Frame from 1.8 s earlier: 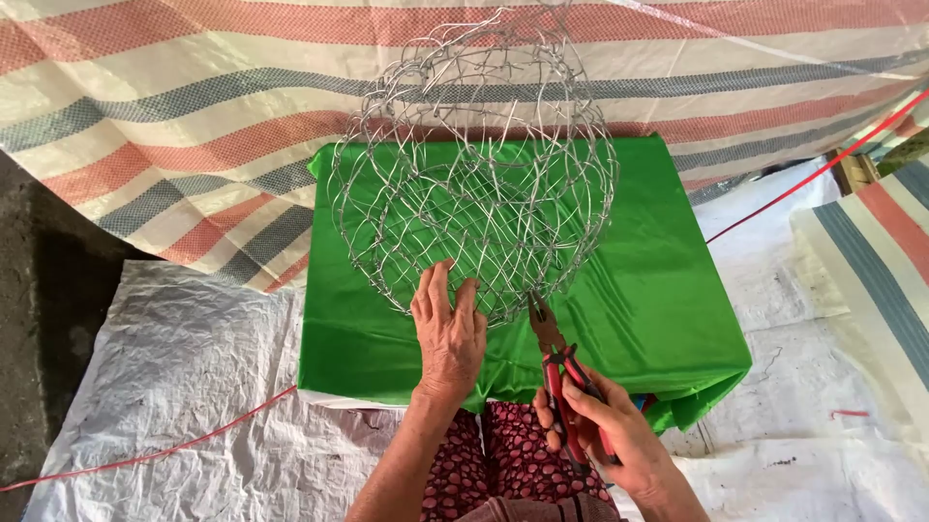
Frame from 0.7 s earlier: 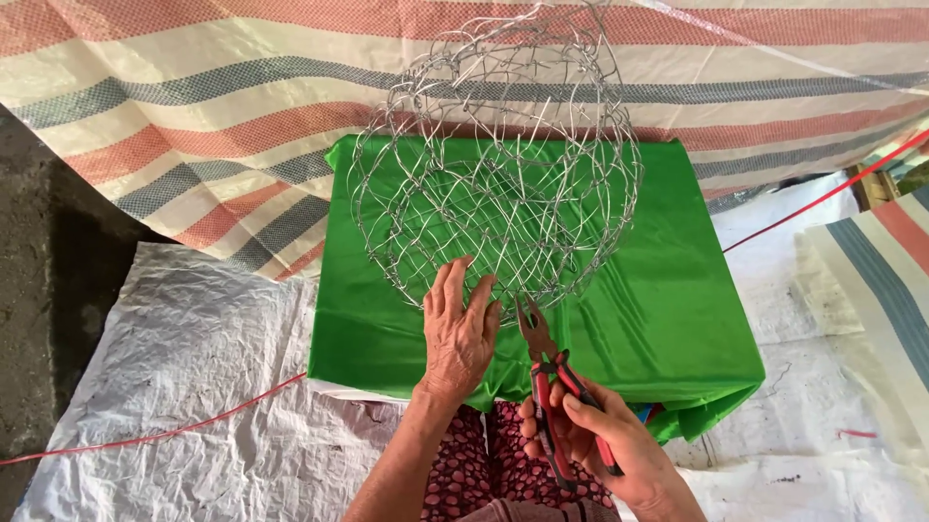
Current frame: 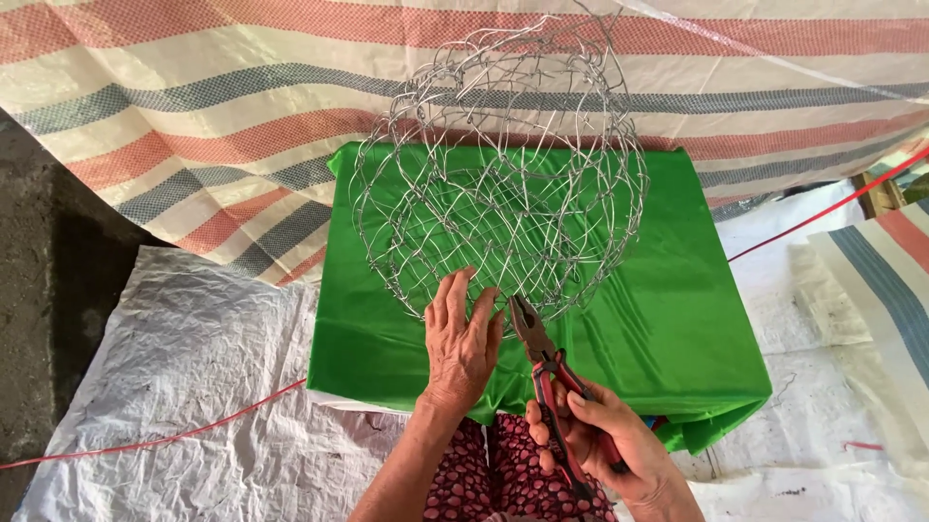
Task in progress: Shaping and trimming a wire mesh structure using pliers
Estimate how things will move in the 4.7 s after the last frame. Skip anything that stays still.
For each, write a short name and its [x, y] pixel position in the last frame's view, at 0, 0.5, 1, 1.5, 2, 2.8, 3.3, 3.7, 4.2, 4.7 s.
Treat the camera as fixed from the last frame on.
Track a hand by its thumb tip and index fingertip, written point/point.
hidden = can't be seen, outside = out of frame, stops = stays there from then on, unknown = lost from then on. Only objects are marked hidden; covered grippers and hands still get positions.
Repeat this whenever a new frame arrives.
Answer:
red and black pliers: [549, 368] [550, 360] [546, 362] [557, 348] [559, 350] [567, 348] [554, 385] [544, 376] stops
left hand: [498, 313]/[493, 289] [482, 323]/[490, 286] [484, 321]/[490, 286] [477, 326]/[492, 288] [477, 327]/[494, 289] [481, 326]/[494, 291] [489, 322]/[491, 285] [484, 335]/[483, 327] [485, 332]/[482, 330] [485, 336]/[484, 335]
right hand: [570, 398]/[538, 377] [578, 390]/[542, 372] [565, 391]/[535, 370] [582, 379]/[545, 355] [586, 379]/[549, 356] [585, 372]/[556, 357] [582, 410]/[544, 387] [574, 399]/[536, 386] [572, 391]/[543, 397] [567, 396]/[535, 381]

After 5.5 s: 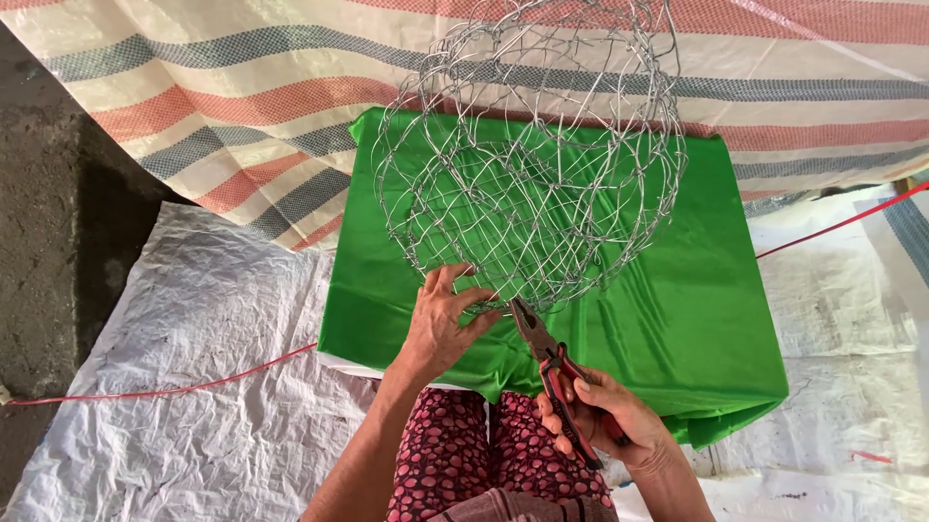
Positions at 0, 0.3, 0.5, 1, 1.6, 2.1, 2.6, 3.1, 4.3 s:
left hand: [498, 315]/[492, 297] [497, 314]/[490, 301] [497, 314]/[485, 306] [499, 313]/[481, 312] [499, 315]/[479, 315] [501, 311]/[481, 311] [494, 319]/[486, 302] [490, 312]/[486, 305] [493, 306]/[480, 310]
right hand: [577, 384]/[551, 382] [576, 382]/[564, 389] [577, 380]/[548, 375] [561, 389]/[544, 377] [574, 381]/[545, 366] [564, 384]/[544, 363] [577, 391]/[550, 378] [565, 395]/[534, 376] [563, 379]/[547, 373]

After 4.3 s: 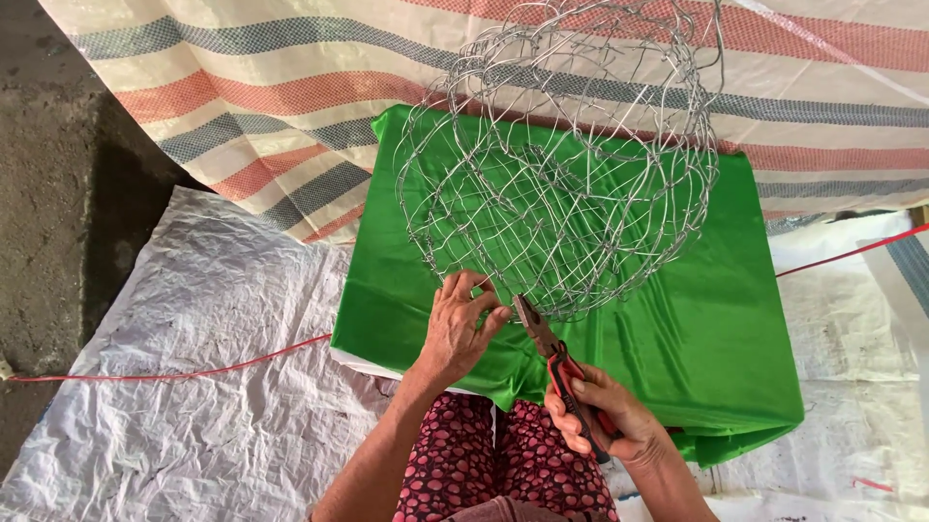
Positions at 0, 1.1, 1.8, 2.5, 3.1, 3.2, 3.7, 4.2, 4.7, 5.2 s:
wire mesh basket: [557, 161] [558, 163] [556, 166] [565, 173] [578, 189] [583, 193] [591, 188] [620, 127] [598, 126] [554, 166]
red and black pliers: [559, 360] [563, 367] [605, 373] [653, 400] [698, 306] [693, 307] [691, 307] [691, 303] stops
left hand: [511, 311]/[495, 314] [505, 309]/[499, 314] [494, 308]/[485, 298] [445, 228]/[427, 193] [522, 157]/[496, 145] [515, 152]/[497, 154] [531, 136]/[506, 150] [522, 79]/[495, 96] [496, 77]/[477, 116] [499, 148]/[492, 180]
right hand: [575, 389]/[559, 381] [584, 396]/[554, 374] [625, 408]/[592, 385] [667, 438]/[636, 407] [706, 322]/[689, 299] [701, 322]/[683, 301] [696, 323]/[681, 304] [698, 319]/[682, 299] [701, 312]/[691, 306] [700, 308]/[693, 303]

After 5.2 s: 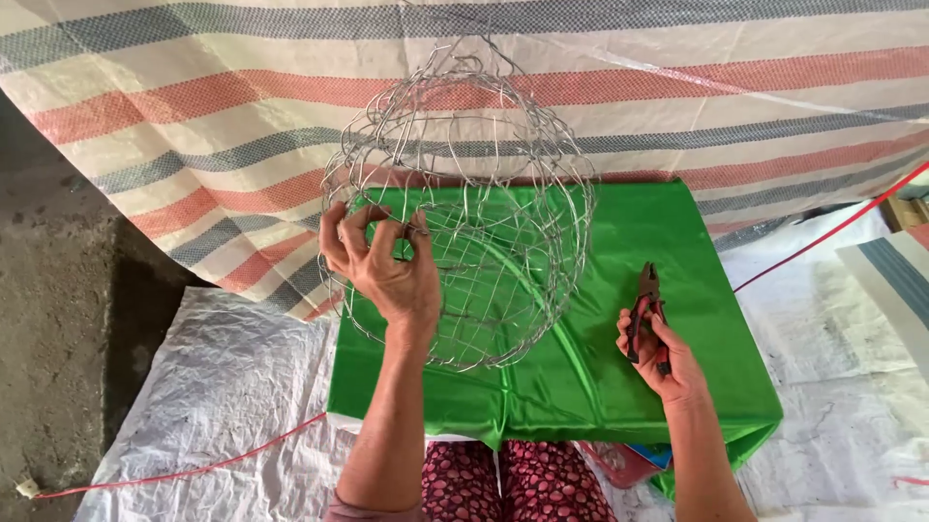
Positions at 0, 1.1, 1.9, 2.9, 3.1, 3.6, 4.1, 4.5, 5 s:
wire mesh basket: [460, 218] [461, 232] [443, 227] stops
red and black pliers: [647, 306] [637, 323] [513, 359] [477, 335] stops
left hand: [415, 209]/[414, 237] [429, 297]/[418, 285] [451, 318]/[437, 314] [447, 313]/[443, 301] stops
right hand: [656, 315]/[648, 311] [649, 354]/[634, 340] [540, 389]/[516, 384] [506, 358]/[477, 355] [506, 358]/[478, 352] [515, 351]/[481, 343] [512, 354]/[476, 346] [505, 354]/[473, 350] [503, 358]/[477, 355]

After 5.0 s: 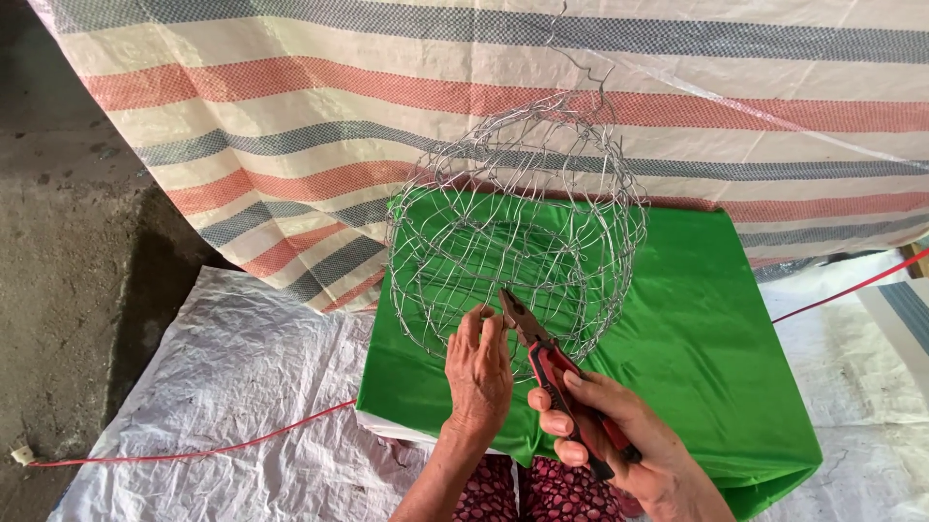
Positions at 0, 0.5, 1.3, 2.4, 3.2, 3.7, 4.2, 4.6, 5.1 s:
red and black pliers: [544, 352] [547, 354] [558, 384] [514, 461] [537, 503] [522, 490] [526, 412] [528, 403] [528, 401]
left hand: [505, 330]/[506, 319] [505, 330]/[505, 320] [488, 370]/[491, 359] [496, 484]/[512, 481] outside [506, 510]/[525, 521] [522, 437]/[545, 428] [534, 428]/[544, 417] [534, 430]/[551, 426]
right hand: [572, 379]/[542, 373] [579, 379]/[542, 368] [589, 415]/[553, 403] [533, 503]/[525, 474] outside outside [558, 432]/[541, 435] [549, 417]/[534, 414] [545, 460]/[540, 405]

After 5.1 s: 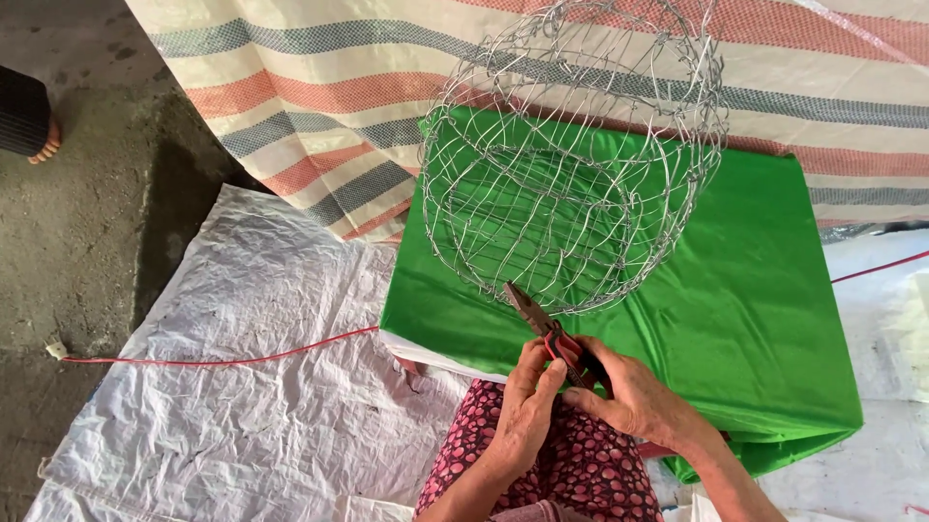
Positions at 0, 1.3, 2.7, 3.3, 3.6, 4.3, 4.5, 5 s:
red and black pliers: [555, 338] [552, 328] [562, 356] [565, 345] [561, 340] [555, 333] [558, 333] [562, 341]
left hand: [560, 364]/[577, 362] [558, 338]/[577, 336] [498, 290]/[498, 274] [505, 315]/[513, 310] [557, 356]/[561, 366] [548, 354]/[562, 361] [557, 360]/[565, 360] [536, 342]/[532, 348]
right hand: [567, 397]/[564, 345] [567, 378]/[580, 320] [586, 378]/[566, 373] [587, 365]/[570, 362] [585, 361]/[565, 358] [585, 350]/[564, 354] [582, 356]/[562, 353] [568, 393]/[570, 347]

